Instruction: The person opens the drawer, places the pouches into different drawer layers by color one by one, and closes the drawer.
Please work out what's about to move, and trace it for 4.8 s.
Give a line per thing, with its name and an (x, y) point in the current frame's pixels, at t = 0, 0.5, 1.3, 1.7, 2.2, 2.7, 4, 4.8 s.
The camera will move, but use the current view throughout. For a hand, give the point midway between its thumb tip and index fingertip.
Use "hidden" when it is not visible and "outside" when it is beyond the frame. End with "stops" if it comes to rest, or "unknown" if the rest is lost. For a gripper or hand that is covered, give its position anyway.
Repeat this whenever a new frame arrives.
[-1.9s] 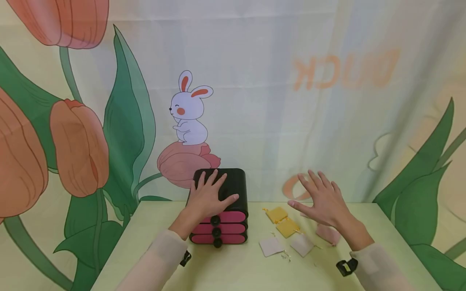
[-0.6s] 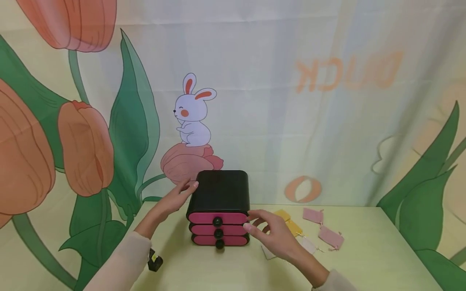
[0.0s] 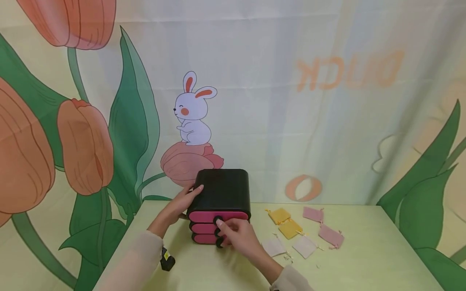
pink drawer with black knob: (218, 217) (218, 216) (218, 215) (218, 215) (218, 223) (218, 228) (217, 237) (217, 237)
right hand: (220, 219) (215, 217) (216, 219) (215, 219) (214, 226) (214, 239) (239, 261) (278, 241)

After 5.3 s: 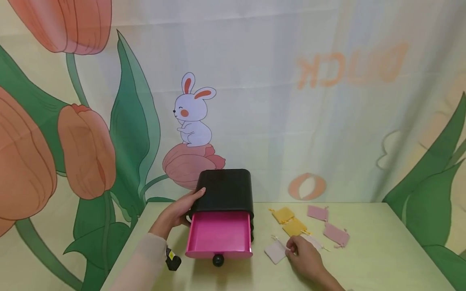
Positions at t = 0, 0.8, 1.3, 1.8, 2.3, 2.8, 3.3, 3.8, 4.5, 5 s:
white drawstring pouch: (276, 251) (278, 256) (276, 258) (263, 217) (219, 234) (214, 239) stops
right hand: (283, 242) (284, 244) (283, 243) (271, 207) (228, 216) (221, 221) (223, 219) (274, 212) (313, 237) (312, 238)

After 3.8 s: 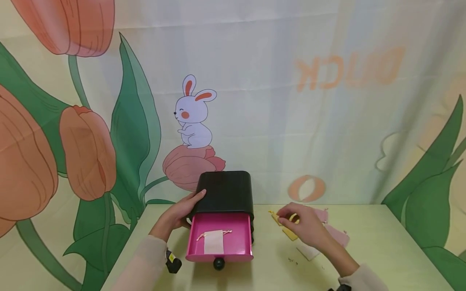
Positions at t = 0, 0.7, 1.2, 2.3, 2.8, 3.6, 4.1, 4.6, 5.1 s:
white drawstring pouch: (309, 251) (309, 249) (309, 251) (309, 250) (286, 235) (231, 236) stops
right hand: (274, 214) (313, 238) (312, 239) (311, 239) (290, 221) (236, 219) (235, 220) (218, 272) (217, 261)

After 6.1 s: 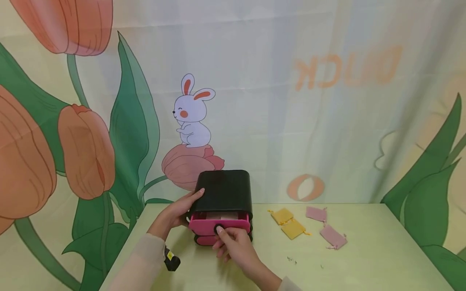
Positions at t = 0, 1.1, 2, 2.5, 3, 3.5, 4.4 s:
pink drawer with black knob: hidden (221, 230) (221, 245) (220, 250) stops
right hand: (217, 226) (220, 233) (219, 255) (217, 266) (247, 269) (297, 221) (299, 226)

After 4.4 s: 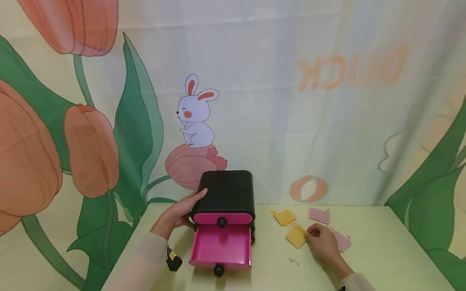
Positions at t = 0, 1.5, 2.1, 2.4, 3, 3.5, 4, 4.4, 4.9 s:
yellow drawstring pouch: (296, 236) (220, 248) (217, 249) stops
yellow drawstring pouch: (285, 217) (285, 217) (285, 217) (285, 217) (281, 216) (281, 218) (282, 221) (282, 223) (275, 223)
right hand: (301, 227) (229, 232) (225, 231) (239, 227) (276, 216) (279, 221) (281, 224) (281, 223) (277, 216)

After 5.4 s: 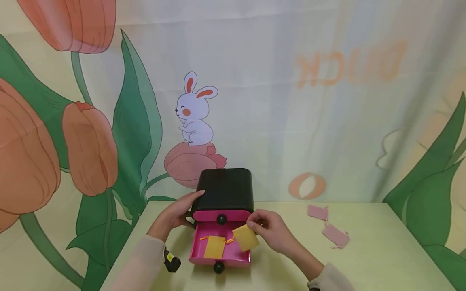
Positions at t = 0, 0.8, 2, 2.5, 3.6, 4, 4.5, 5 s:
pink drawer with black knob: (221, 247) (221, 247) (221, 247) (221, 246) (223, 229) stops
pink drawer with black knob: hidden hidden hidden hidden (222, 239) (224, 239) (224, 242) (223, 251)
yellow drawstring pouch: (245, 237) (232, 243) (233, 247) (233, 247) hidden hidden hidden hidden
right hand: (246, 218) (236, 223) (224, 274) (216, 269) (221, 233) (225, 241) (223, 242) (221, 257)

